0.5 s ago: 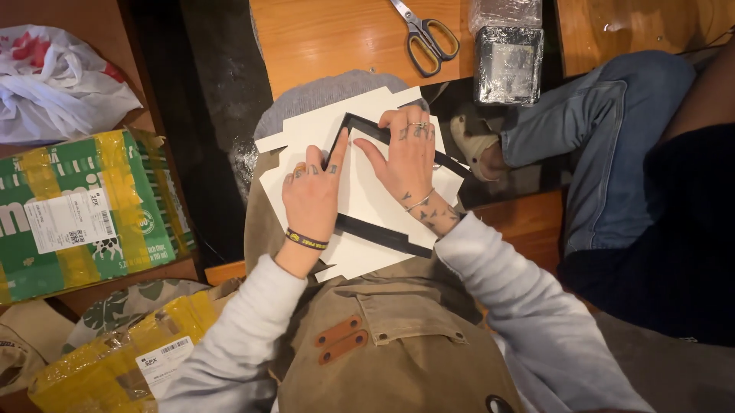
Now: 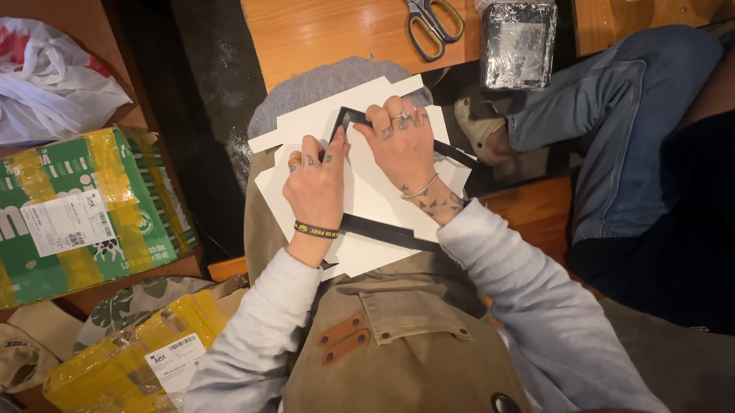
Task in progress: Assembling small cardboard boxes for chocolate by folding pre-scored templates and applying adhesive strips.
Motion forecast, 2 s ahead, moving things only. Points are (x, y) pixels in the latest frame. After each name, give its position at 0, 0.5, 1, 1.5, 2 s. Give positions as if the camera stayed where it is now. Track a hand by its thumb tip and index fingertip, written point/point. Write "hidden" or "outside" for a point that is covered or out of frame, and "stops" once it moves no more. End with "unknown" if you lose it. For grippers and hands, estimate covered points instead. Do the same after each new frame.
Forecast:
black and white cardboard box template: (382, 187) (383, 184) (382, 184) (353, 186) (348, 194)
left hand: (346, 144)/(338, 132) (320, 149)/(340, 132) (332, 153)/(346, 125) (334, 145)/(315, 92) (324, 147)/(315, 148)
right hand: (353, 124)/(372, 116) (359, 112)/(366, 110) (364, 112)/(365, 99) (414, 148)/(417, 150) (338, 138)/(347, 131)

